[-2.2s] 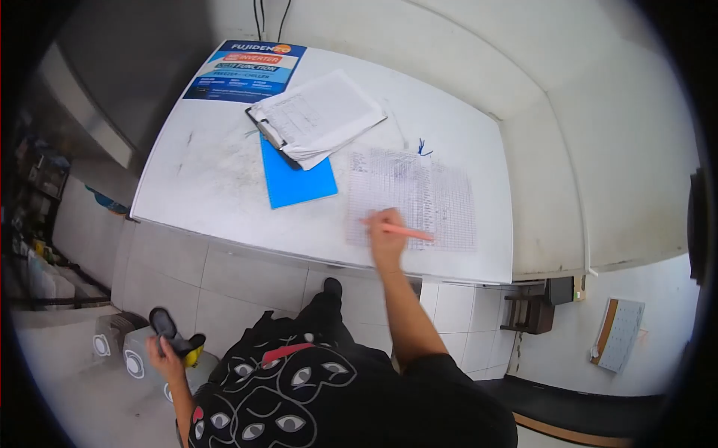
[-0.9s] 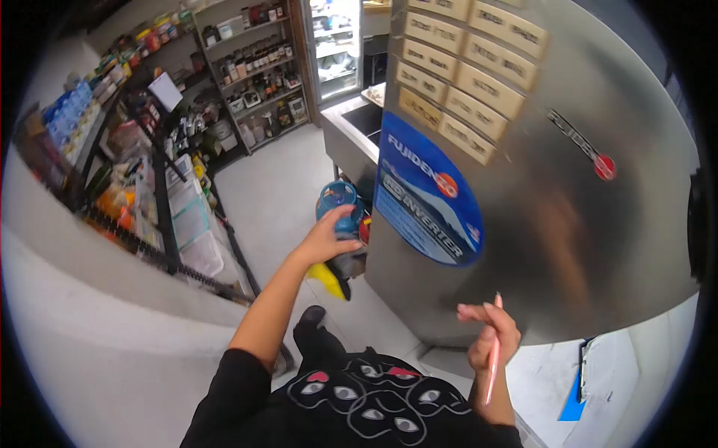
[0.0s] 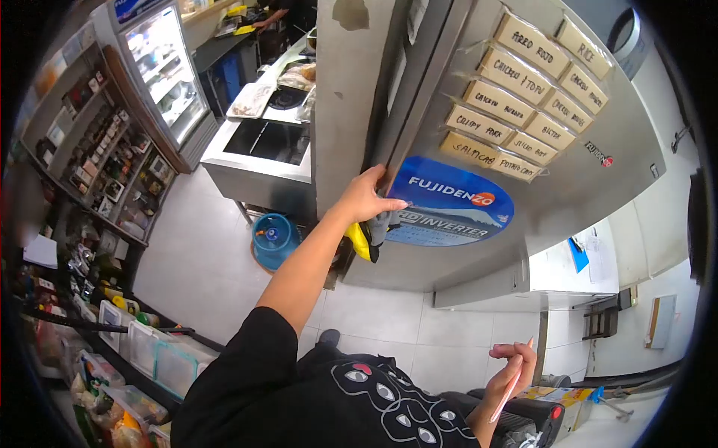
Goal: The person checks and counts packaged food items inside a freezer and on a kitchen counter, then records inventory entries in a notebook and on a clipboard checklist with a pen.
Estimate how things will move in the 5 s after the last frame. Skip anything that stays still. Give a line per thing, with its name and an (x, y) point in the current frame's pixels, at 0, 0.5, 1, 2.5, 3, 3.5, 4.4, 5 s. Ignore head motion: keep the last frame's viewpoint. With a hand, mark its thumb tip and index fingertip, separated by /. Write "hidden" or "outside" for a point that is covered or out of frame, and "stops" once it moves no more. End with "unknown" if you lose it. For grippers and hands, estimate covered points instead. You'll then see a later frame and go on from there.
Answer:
pink pen: (512, 383) (611, 267) outside (571, 442) (573, 438) (466, 400) (391, 358) (393, 346)
yellow and gray oven mitt: (368, 235) (371, 299) (346, 355) (384, 365) (384, 353) (412, 352) (404, 371) (404, 356)
steel upright freezer door: (499, 168) (536, 178) (557, 318) (547, 349) (541, 342) (464, 327) stops
left hand: (402, 206)/(386, 175) (405, 282)/(392, 243) (377, 346)/(377, 329) (409, 358)/(408, 350) (406, 344)/(401, 336) (425, 334)/(419, 333) (396, 285)/(398, 281) (392, 296)/(399, 293)
right hand: (519, 355)/(516, 347) (607, 201)/(655, 175) outside/(614, 439) (592, 429)/(593, 424) (592, 425)/(593, 420) (461, 384)/(479, 374) (395, 354)/(397, 352) (396, 345)/(397, 343)

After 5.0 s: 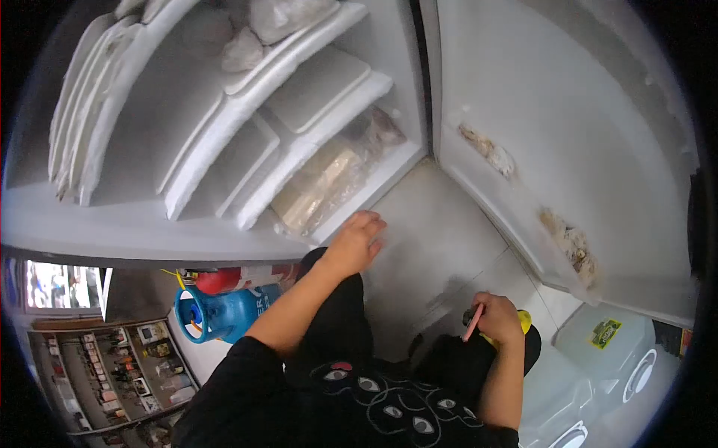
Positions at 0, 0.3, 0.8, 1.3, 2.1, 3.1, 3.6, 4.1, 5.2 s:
pink pen: (475, 320) (473, 329) (475, 328) (471, 325) (469, 326) (468, 326) (459, 322) (480, 321) hidden
yellow and gray oven mitt: (510, 323) (512, 322) (512, 327) (509, 321) (507, 322) (507, 318) (497, 322) (457, 349) outside
white plastic tray: (317, 90) (317, 90) (321, 105) (355, 118) (355, 112) (359, 109) (312, 91) hidden hidden
small clear bag of frozen food: hidden (294, 75) (300, 78) (306, 81) (303, 89) (309, 93) hidden hidden hidden
left hand: (379, 241)/(383, 224) (317, 153)/(320, 134) (319, 145)/(317, 146) (330, 128)/(331, 101) (287, 83)/(271, 69) (377, 168)/(382, 146) (356, 142)/(354, 130) (362, 242)/(373, 205) (87, 423)/(94, 427)
right hand: (478, 314)/(479, 308) (475, 321)/(478, 314) (476, 322)/(477, 314) (474, 321)/(472, 311) (471, 322)/(469, 313) (470, 321)/(470, 312) (462, 316)/(460, 305) (464, 319)/(470, 309) unknown

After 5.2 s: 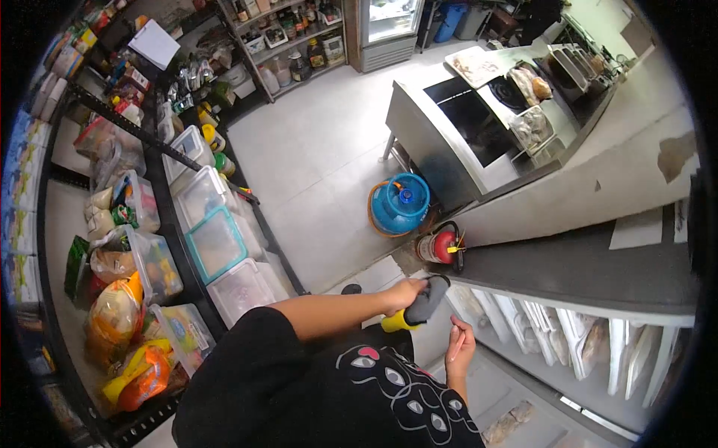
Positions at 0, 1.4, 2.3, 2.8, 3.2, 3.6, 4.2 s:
pink pen: (455, 335) (337, 106) hidden hidden hidden hidden hidden
yellow and gray oven mitt: (415, 306) (345, 80) (387, 26) (420, 51) (405, 69) (411, 56) (415, 54)
left hand: (427, 281)/(429, 294) (332, 87)/(348, 56) (372, 22)/(378, 26) (451, 25)/(458, 28) (517, 58)/(521, 62) (536, 113)/(539, 120) (542, 118)/(544, 121)
right hand: (454, 328)/(454, 322) (331, 90)/(334, 82) (379, 21)/(385, 21) (422, 54)/(433, 53) (409, 71)/(417, 79) (417, 61)/(418, 67) (422, 63)/(423, 68)

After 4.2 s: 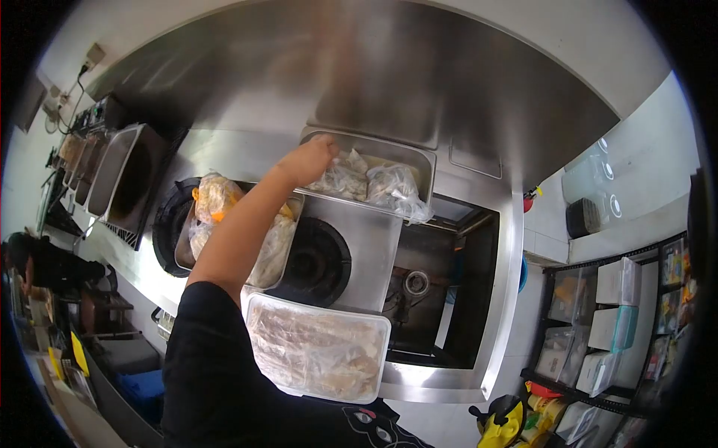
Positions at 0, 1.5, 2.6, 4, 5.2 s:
yellow and gray oven mitt: (503, 422) (488, 427) (535, 440) (519, 418) (529, 409)
clear plastic bag of pale food portions: (340, 174) (341, 160) (389, 196) (349, 164) (346, 147)
left hand: (331, 162)/(333, 155) (332, 128)/(330, 122) (377, 233)/(367, 214) (349, 157)/(324, 134) (329, 111)/(324, 100)
right hand: (491, 408)/(498, 398) (482, 417)/(485, 408) (543, 438)/(544, 428) (517, 423)/(518, 418) (531, 407)/(530, 406)

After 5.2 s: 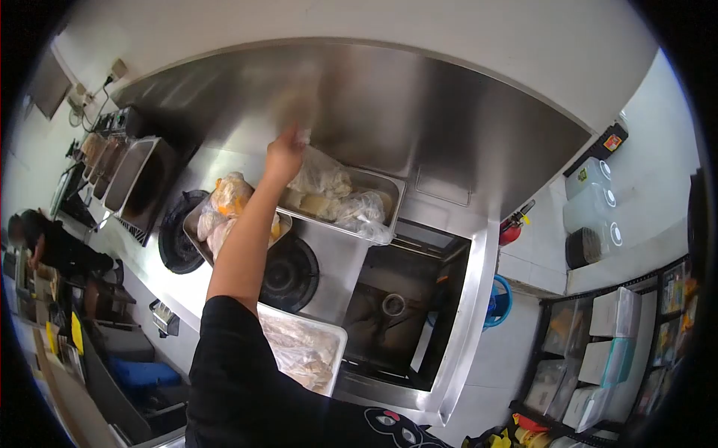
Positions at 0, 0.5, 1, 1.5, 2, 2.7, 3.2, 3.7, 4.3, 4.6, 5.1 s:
pink pen: hidden hidden hidden outside (609, 355) (647, 134) (639, 90) (642, 93) (662, 146) (654, 139) (640, 132)
yellow and gray oven mitt: (491, 440) (494, 447) (529, 436) (528, 428) (558, 330) (612, 198) (627, 209) (634, 203) (642, 176) (635, 163) (591, 248)
steel upright freezer door: (610, 132) (610, 132) (610, 132) (610, 132) (610, 132) (610, 132) (611, 71) (611, 69) (589, 75) (575, 48) (576, 47)
clear plastic bag of pale food portions: (316, 174) (323, 188) (319, 188) (319, 188) (319, 188) hidden hidden hidden hidden hidden hidden
left hand: (299, 143)/(297, 133) (311, 169)/(307, 150) (514, 360)/(520, 338) (541, 405)/(543, 410) (563, 305)/(562, 312) (607, 179)/(606, 186) (618, 188)/(617, 195) (628, 188)/(626, 190) (642, 165)/(623, 139) (633, 151)/(615, 127) (588, 230)/(582, 239)
right hand: (494, 439)/(493, 437) (500, 444)/(503, 439) (533, 438)/(534, 432) (549, 444)/(559, 431) (606, 345)/(608, 339) (644, 126)/(643, 128) (636, 84)/(634, 86) (641, 89)/(637, 92) (658, 132)/(657, 138) (649, 127)/(648, 132) (635, 122)/(632, 126)

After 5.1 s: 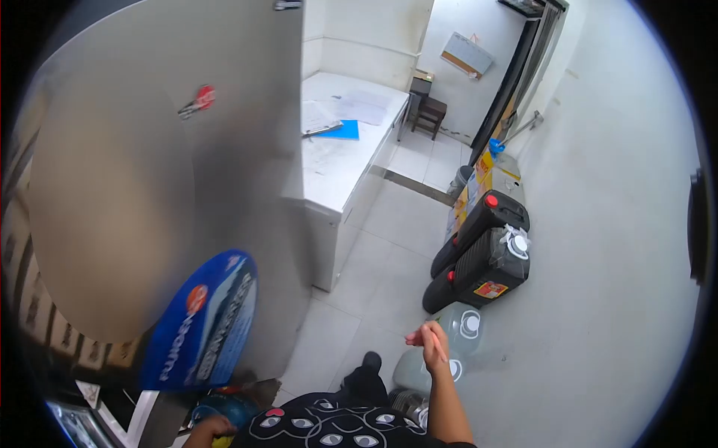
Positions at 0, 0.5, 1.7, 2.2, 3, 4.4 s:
pink pen: (438, 345) (510, 236) (409, 85) (385, 78) (367, 83) (367, 87)
yellow and gray oven mitt: (221, 441) (307, 366) (384, 238) (392, 166) stops
left hand: (236, 428)/(230, 430) (322, 353)/(313, 355) (366, 229)/(365, 238) (376, 163)/(374, 167) stops
right hand: (427, 325)/(420, 330) (500, 224)/(493, 232) (402, 86)/(405, 87) (378, 79)/(383, 80) (361, 87)/(363, 87) (360, 91)/(365, 90)

